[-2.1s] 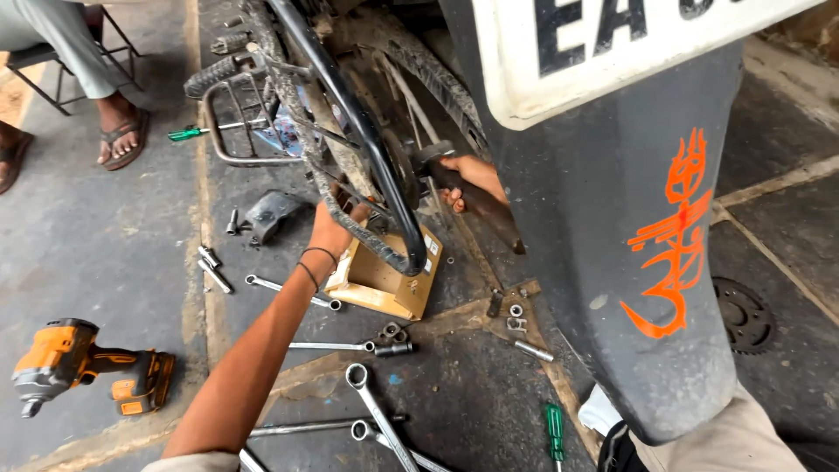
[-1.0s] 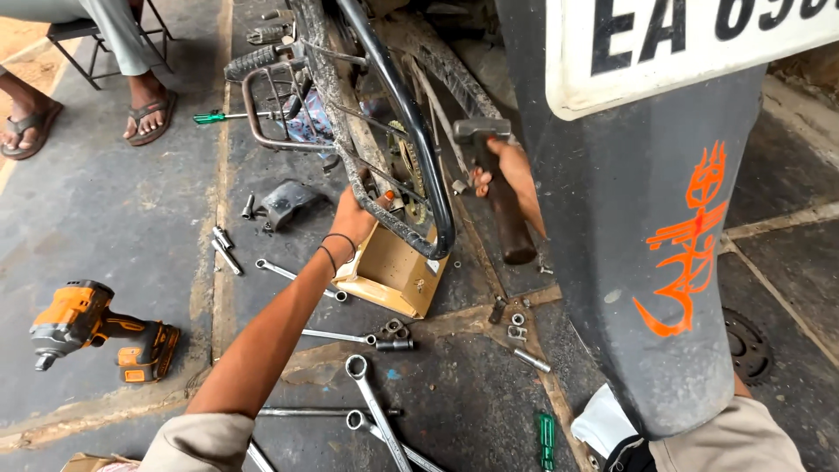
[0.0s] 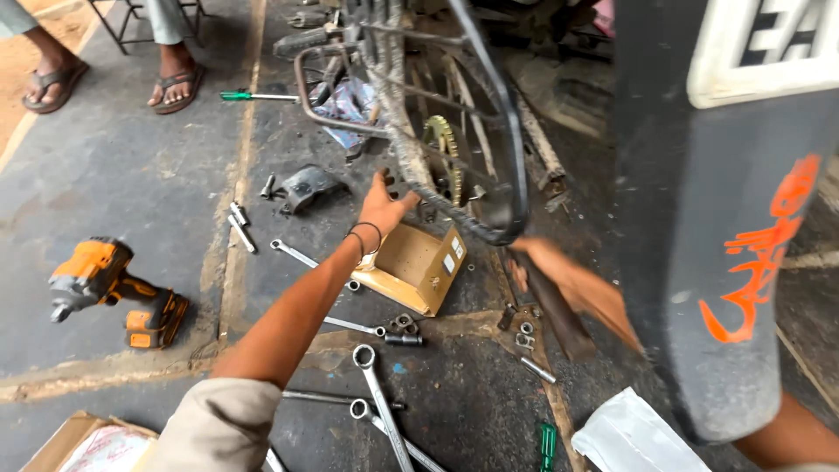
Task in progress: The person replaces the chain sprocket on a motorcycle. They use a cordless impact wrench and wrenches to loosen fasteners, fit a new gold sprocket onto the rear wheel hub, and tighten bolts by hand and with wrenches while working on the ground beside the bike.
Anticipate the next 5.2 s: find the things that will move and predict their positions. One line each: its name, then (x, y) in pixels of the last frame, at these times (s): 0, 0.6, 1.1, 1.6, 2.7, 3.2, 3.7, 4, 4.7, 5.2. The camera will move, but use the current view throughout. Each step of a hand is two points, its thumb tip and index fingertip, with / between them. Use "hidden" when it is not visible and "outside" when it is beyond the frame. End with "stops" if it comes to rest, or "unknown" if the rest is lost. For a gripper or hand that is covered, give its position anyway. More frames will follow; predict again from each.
hammer with dark wooden handle: (540, 288) (503, 386) (474, 433) stops
large hex axle nut: (404, 320) (404, 320) (404, 320) (404, 320) (404, 320) (404, 320) (404, 320) (404, 320) (416, 319) (424, 318)
small metal chain adjuster: (409, 328) (409, 328) (403, 314) (397, 301) (402, 189) (431, 196) (416, 177) stops
left hand: (415, 192)/(387, 164) (340, 274)/(339, 263) (416, 330)/(415, 323) (401, 289)/(393, 288) (407, 200)/(404, 172) (433, 210)/(425, 175) (420, 214)/(399, 173) (418, 210)/(399, 176) (421, 321)/(411, 304) (433, 322)/(421, 311)
right hand: (507, 241)/(508, 259) (497, 372)/(499, 365) (492, 367)/(488, 351) (502, 361)/(501, 342) unknown

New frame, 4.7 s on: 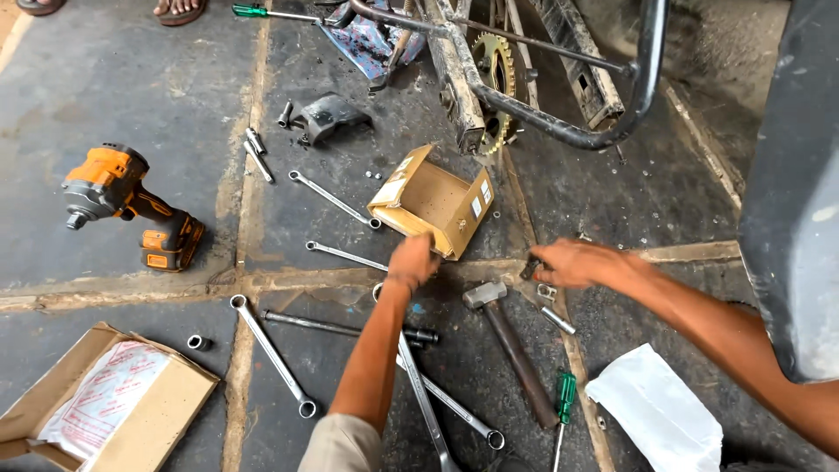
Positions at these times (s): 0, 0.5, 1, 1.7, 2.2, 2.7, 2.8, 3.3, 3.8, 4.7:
large hex axle nut: (438, 259) (440, 254) (438, 163) (444, 105) (438, 94) (436, 98) (429, 98) (440, 98) (443, 102) (435, 101)
left hand: (438, 257)/(429, 240) (448, 260)/(437, 249) (425, 163)/(440, 162) (432, 99)/(439, 95) (442, 85)/(440, 90) (444, 88)/(438, 88) (445, 91)/(435, 88) (452, 101)/(439, 83) (451, 101)/(438, 95) (437, 76)/(432, 115)
right hand: (536, 280)/(532, 255) (512, 354)/(502, 329) (509, 352)/(498, 326) (507, 365)/(497, 340) (508, 360)/(495, 334) (510, 362)/(499, 338) (510, 362)/(501, 339) (511, 366)/(502, 338) (519, 351)/(505, 333) (514, 360)/(501, 337)

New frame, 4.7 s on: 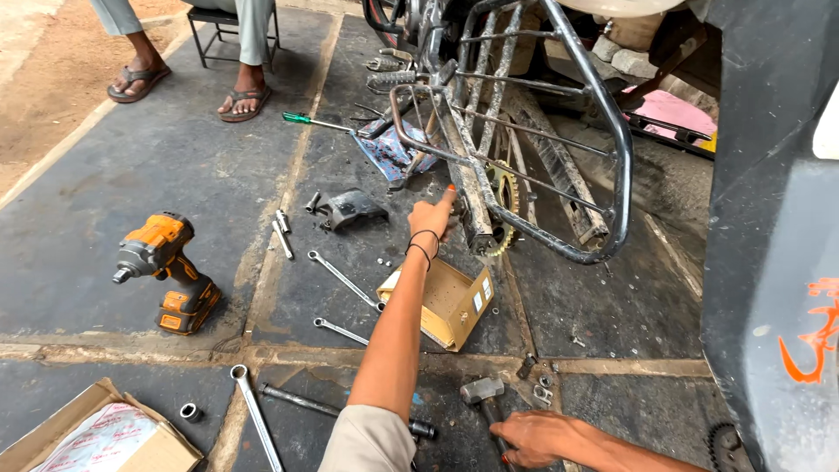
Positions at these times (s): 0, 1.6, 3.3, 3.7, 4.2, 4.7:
large hex axle nut: (450, 207) hidden hidden (461, 194) stops
left hand: (453, 188)/(445, 217) (445, 218)/(448, 209) (487, 201)/(474, 200) (464, 181)/(455, 193) (457, 183)/(447, 199) (461, 180)/(450, 198)
right hand: (510, 460)/(497, 434) (498, 435)/(480, 407) unknown

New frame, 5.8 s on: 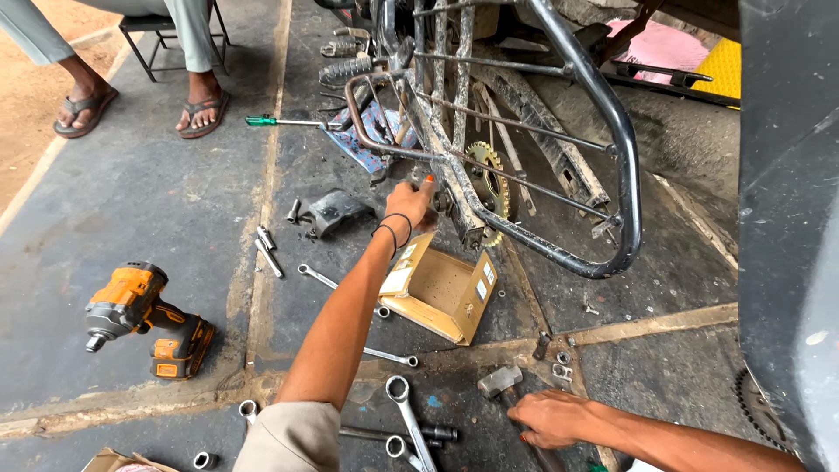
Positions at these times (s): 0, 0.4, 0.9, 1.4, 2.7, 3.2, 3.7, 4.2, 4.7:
left hand: (431, 182)/(420, 201) (439, 186)/(425, 204) (441, 187)/(426, 208) (444, 199)/(434, 211) (438, 191)/(423, 209) (434, 194)/(422, 193) (438, 197)/(425, 197) (428, 188)/(415, 195) (442, 195)/(427, 190)

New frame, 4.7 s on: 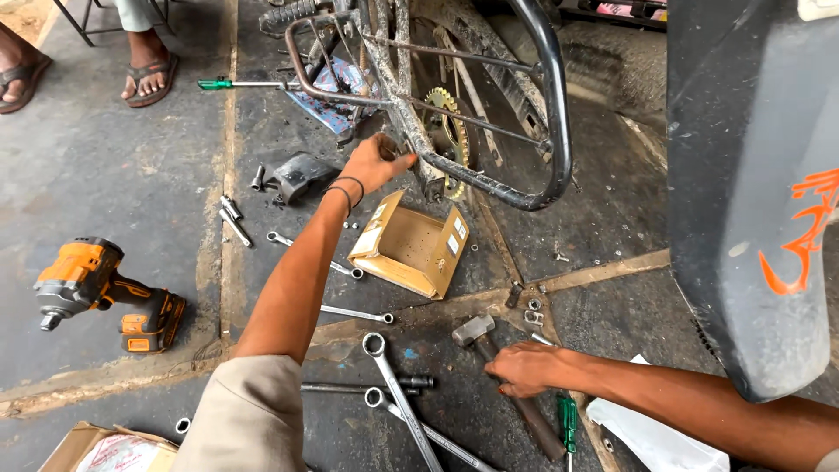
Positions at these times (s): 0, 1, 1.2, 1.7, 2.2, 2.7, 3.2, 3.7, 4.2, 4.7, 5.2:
left hand: (409, 155)/(394, 152) (405, 149)/(389, 154) (398, 163)/(389, 139) (401, 164)/(386, 148) (405, 156)/(394, 156) (404, 156)/(387, 163) (396, 167)/(386, 150) (403, 164)/(395, 142) (402, 164)/(392, 148) (400, 151)/(397, 164) (405, 160)/(391, 156)

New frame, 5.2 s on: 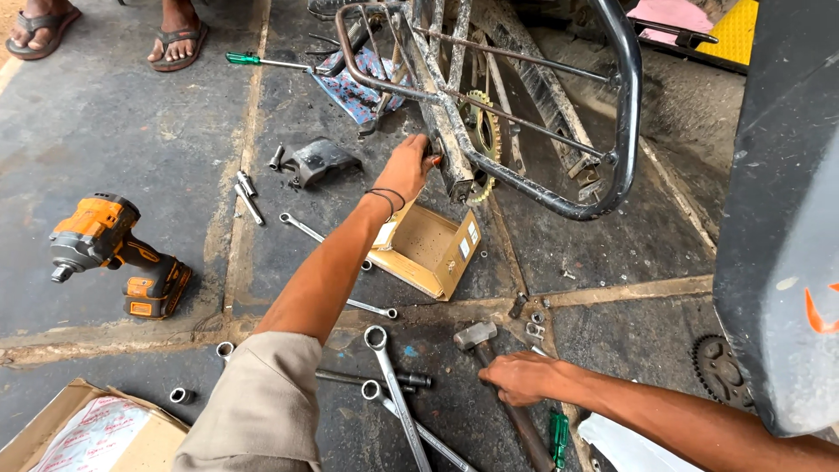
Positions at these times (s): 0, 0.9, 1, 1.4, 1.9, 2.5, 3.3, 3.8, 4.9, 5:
large steel ring wrench: (408, 425) (408, 425) (407, 414) (412, 394) (435, 253) (414, 254) (411, 258) (404, 261) (383, 361) (380, 371)
large hex axle nut: (431, 149) (424, 155) (438, 149) (438, 149) (411, 143) (412, 140) (396, 142) (400, 144) (419, 137) (414, 138)
left hand: (437, 157)/(424, 151) (431, 162)/(418, 150) (428, 163)/(410, 146) (407, 169)/(389, 161) (420, 145)/(407, 153) (426, 140)/(418, 139) (415, 136)/(410, 150) (412, 139)/(401, 145) (430, 140)/(418, 140) (424, 145)/(419, 134)
right hand: (505, 397)/(486, 380) (436, 405)/(441, 389) (397, 420)/(410, 404) (402, 395)/(412, 397) (421, 221)/(430, 227) (411, 261)/(415, 258) (411, 268)/(407, 266) (397, 279)/(400, 273) (381, 366)/(385, 378) (378, 378)/(381, 387)

